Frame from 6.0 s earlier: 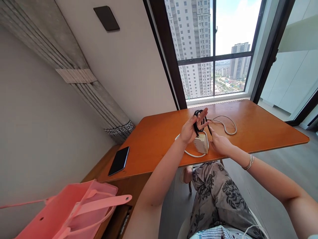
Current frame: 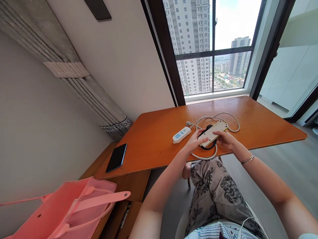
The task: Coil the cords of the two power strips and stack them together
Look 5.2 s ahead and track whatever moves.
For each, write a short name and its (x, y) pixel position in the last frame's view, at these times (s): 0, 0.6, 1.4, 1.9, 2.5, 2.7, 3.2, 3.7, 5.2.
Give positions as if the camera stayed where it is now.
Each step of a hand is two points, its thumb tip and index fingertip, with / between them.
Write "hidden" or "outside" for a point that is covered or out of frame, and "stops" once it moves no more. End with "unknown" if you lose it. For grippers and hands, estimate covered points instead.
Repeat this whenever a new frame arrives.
cream power strip with black cord: (213, 133) (215, 131) (214, 133) (214, 132) (214, 131) (214, 132) (214, 130) (216, 131) (241, 109)
left hand: (209, 138)/(206, 130) (212, 136)/(208, 127) (210, 138)/(209, 130) (209, 136)/(208, 127) (207, 133)/(206, 129) (208, 134)/(206, 129) (207, 133)/(206, 127) (207, 134)/(206, 126) (204, 138)/(205, 137)
right hand: (212, 132)/(212, 129) (213, 127)/(213, 126) (214, 131)/(214, 128) (213, 130)/(214, 128) (213, 128)/(215, 126) (211, 131)/(212, 129) (212, 131)/(213, 128) (213, 132)/(213, 127) (237, 108)/(240, 108)

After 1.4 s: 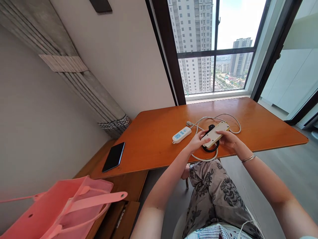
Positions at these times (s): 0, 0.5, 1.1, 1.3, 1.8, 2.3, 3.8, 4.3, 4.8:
cream power strip with black cord: (215, 134) (215, 133) (215, 133) (215, 133) (216, 131) (217, 132) (242, 110) stops
left hand: (211, 139)/(210, 131) (210, 137)/(208, 128) (208, 134)/(207, 130) (209, 135)/(207, 130) (208, 134)/(207, 127) (208, 135)/(207, 127) (205, 138)/(206, 138) stops
right hand: (215, 132)/(215, 129) (214, 132)/(215, 129) (214, 129)/(216, 127) (213, 132)/(213, 130) (213, 132)/(214, 129) (214, 133)/(215, 128) (238, 109)/(241, 109) (239, 110)/(246, 110) (243, 113)/(247, 111)

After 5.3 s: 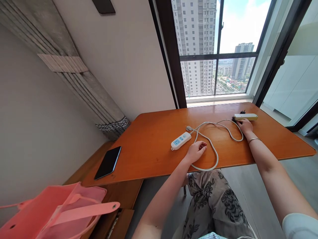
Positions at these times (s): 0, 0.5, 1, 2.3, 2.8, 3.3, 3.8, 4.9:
white power strip with blue sockets and grey cord: (181, 141) (181, 141) (181, 141) (181, 141) (181, 141) (177, 142) (170, 148) (201, 163)
left hand: (205, 147)/(207, 146) (206, 148)/(207, 147) (206, 148)/(207, 148) (206, 149)/(207, 148) (199, 141)/(201, 139) (190, 136)/(192, 132) (189, 137)/(189, 137) (199, 136)/(197, 134)
right hand: (237, 122)/(237, 122) (237, 122)/(237, 122) (239, 122)/(237, 120) (246, 120)/(245, 120) (210, 140)/(209, 137) (228, 134)/(229, 129) (232, 136)/(231, 130) (214, 148)/(211, 138)

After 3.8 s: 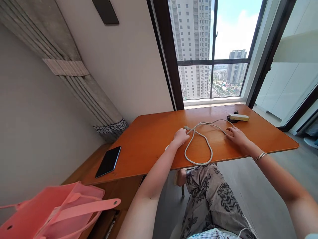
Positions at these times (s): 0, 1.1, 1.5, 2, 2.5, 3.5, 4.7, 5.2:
white power strip with blue sockets and grey cord: (169, 147) (198, 156) (196, 153) (201, 163) (198, 171) (209, 190) (192, 152) (198, 168)
left hand: (187, 136)/(187, 136) (195, 130)/(194, 129) (202, 135)/(205, 130) (212, 145)/(219, 137) (212, 149)/(211, 155) (202, 143)/(203, 151) (186, 132)/(192, 134) unknown
right hand: (226, 134)/(226, 129) (210, 144)/(207, 135) (221, 150)/(216, 144) (215, 147)/(213, 143) (217, 149)/(211, 141) (216, 134)/(206, 136) (211, 149)/(203, 144) (206, 158)/(205, 159)

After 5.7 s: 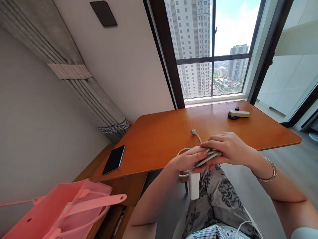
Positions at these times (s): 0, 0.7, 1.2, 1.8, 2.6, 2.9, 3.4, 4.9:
white power strip with blue sockets and grey cord: (195, 185) (196, 179) (202, 182) (201, 170) (196, 151) (195, 152) (200, 183) (201, 182)
left hand: (208, 151)/(209, 165) (203, 146)/(201, 154) (197, 143)/(200, 152) (172, 130)/(181, 142) (185, 137)/(191, 133) (200, 137)/(203, 124) (198, 142)/(207, 153) (189, 139)/(195, 150)
right hand: (205, 165)/(200, 147) (209, 143)/(209, 143) (216, 136)/(212, 141) (203, 150)/(199, 144) (210, 161)/(202, 141) (210, 155)/(204, 151) (203, 145)/(200, 132) (213, 139)/(207, 142)

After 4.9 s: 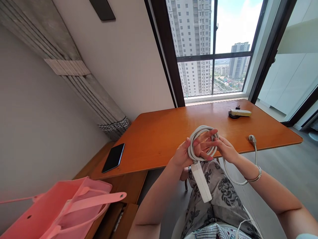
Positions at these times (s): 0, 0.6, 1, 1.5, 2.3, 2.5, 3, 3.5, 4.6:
white power strip with blue sockets and grey cord: (201, 182) (198, 162) (199, 158) (203, 187) (197, 191) (200, 177) (203, 165) (210, 181) (206, 155)
left hand: (189, 138)/(195, 149) (180, 137)/(189, 143) (201, 143)/(207, 139) (206, 157)/(224, 160) (165, 140)/(185, 148) (166, 143)/(185, 144) (202, 156)/(201, 147) (213, 175)/(211, 158) (165, 124)/(177, 132)
right hand: (214, 138)/(208, 141) (212, 164)/(208, 155) (215, 166)/(212, 164) (209, 164)/(206, 152) (216, 137)/(206, 139) (209, 153)/(204, 140) (209, 175)/(202, 161) (215, 171)/(199, 160) (214, 165)/(211, 156)

